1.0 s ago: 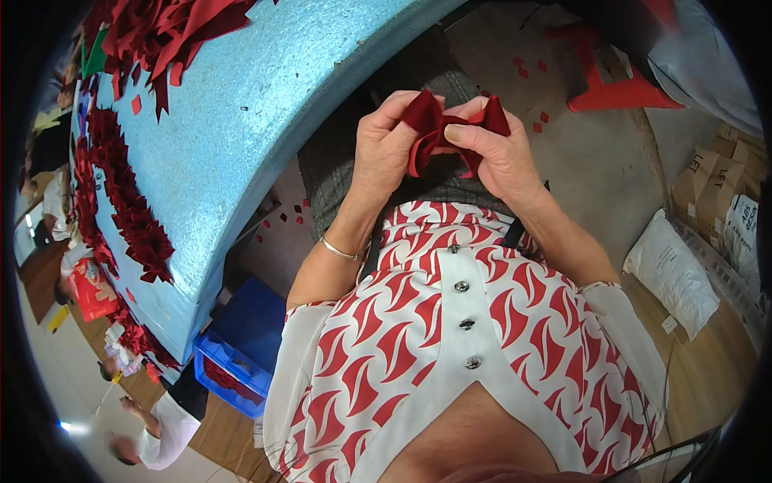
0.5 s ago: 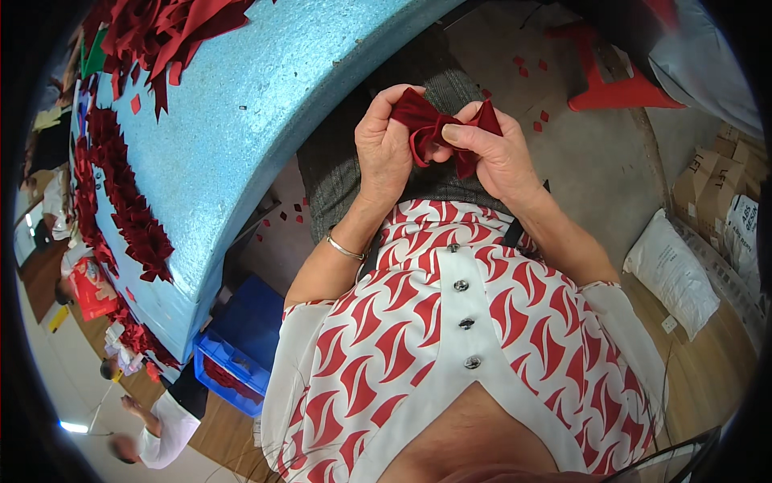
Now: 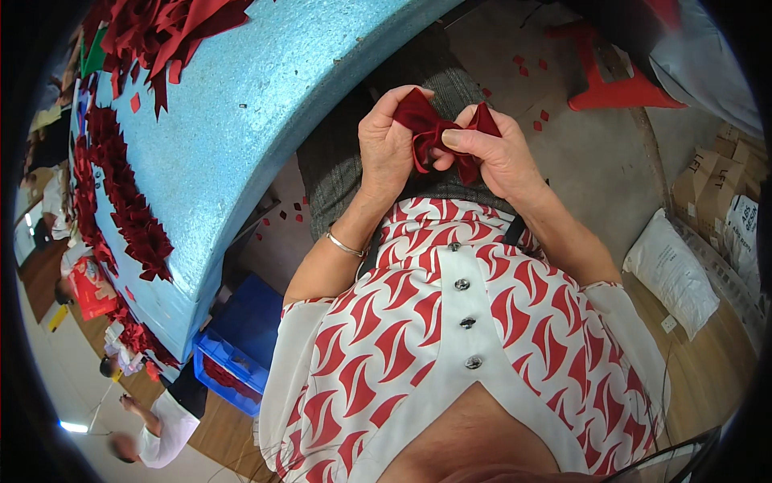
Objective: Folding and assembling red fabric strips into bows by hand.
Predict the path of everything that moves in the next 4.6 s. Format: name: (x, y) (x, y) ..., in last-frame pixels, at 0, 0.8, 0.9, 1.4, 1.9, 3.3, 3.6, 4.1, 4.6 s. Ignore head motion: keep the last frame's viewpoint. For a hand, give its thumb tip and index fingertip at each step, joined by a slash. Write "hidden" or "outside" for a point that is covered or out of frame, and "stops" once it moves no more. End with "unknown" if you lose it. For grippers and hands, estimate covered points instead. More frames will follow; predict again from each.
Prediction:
dark red ribbon bow: (446, 132) (451, 123) (451, 115) (454, 98) (465, 102) (520, 147) (563, 255) (527, 324) (497, 189)
left hand: (417, 106)/(426, 96) (424, 108)/(433, 101) (423, 102)/(430, 98) (416, 89)/(422, 89) (448, 101)/(447, 92) (506, 152)/(512, 143) (543, 255)/(550, 245) (513, 323)/(522, 314) (491, 192)/(495, 185)
right hand: (452, 134)/(455, 135) (457, 133)/(462, 128) (464, 119)/(465, 114) (491, 125)/(489, 101) (474, 112)/(471, 86) (541, 129)/(536, 123) (588, 270)/(577, 259) (561, 326)/(554, 313) (528, 176)/(513, 167)

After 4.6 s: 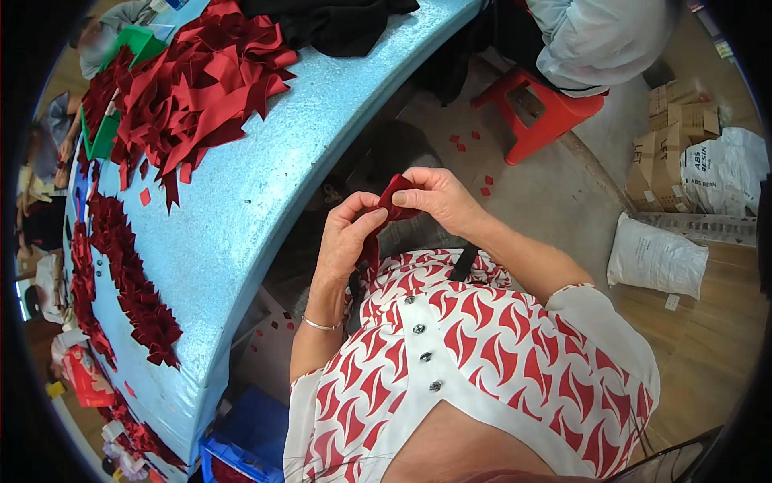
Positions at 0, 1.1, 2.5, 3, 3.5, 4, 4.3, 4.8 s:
dark red ribbon bow: (386, 211) (341, 212) (332, 219) (332, 218) (333, 223) (348, 233) stops
left hand: (383, 213)/(386, 210) (337, 211)/(338, 205) (329, 224)/(331, 217) (327, 221)/(330, 213) (327, 224)/(330, 219) (345, 238)/(350, 231) (348, 247)/(352, 240) (345, 241)/(347, 236)
right hand: (397, 200)/(392, 199) (354, 189)/(350, 195) (341, 246)/(346, 246) (340, 251)/(352, 248) (355, 255)/(355, 249) (354, 229)/(352, 222) (345, 229)/(353, 226) (358, 226)/(362, 223)

